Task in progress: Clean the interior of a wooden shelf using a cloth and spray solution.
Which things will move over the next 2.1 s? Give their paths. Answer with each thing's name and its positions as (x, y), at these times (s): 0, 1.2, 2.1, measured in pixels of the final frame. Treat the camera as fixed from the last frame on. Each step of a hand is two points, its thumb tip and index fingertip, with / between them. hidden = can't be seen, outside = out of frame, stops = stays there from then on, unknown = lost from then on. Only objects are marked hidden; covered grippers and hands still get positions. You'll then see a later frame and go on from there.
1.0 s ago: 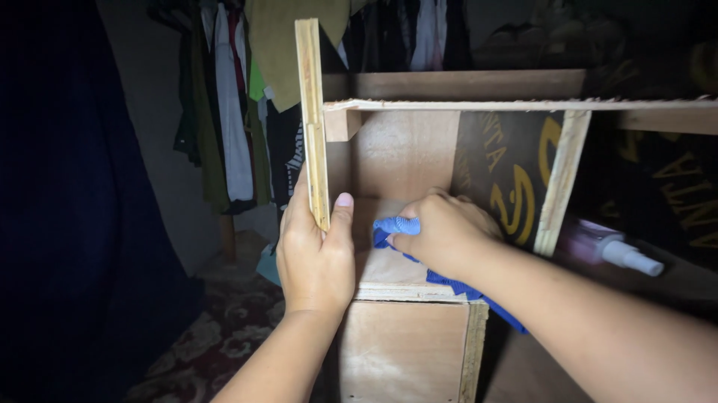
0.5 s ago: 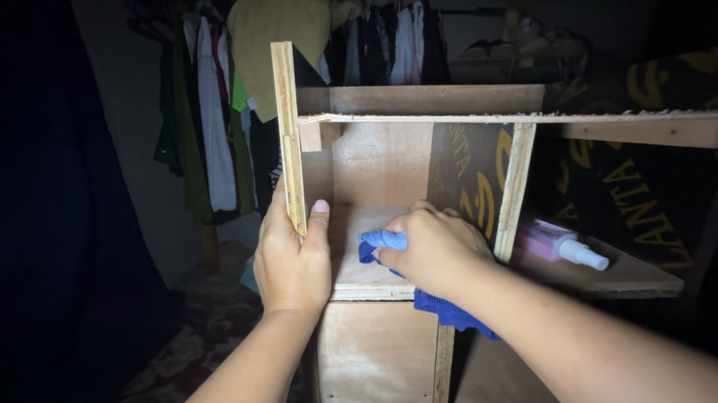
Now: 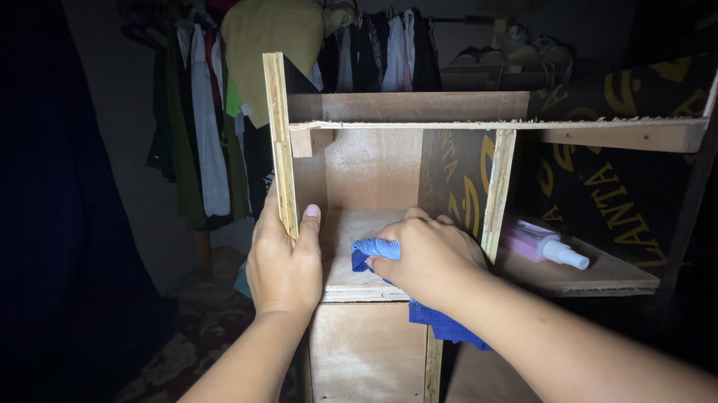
blue cloth: (411, 288) (400, 280) (399, 261)
right hand: (375, 269)/(385, 246) (365, 261)/(373, 237) (363, 247)/(375, 223)

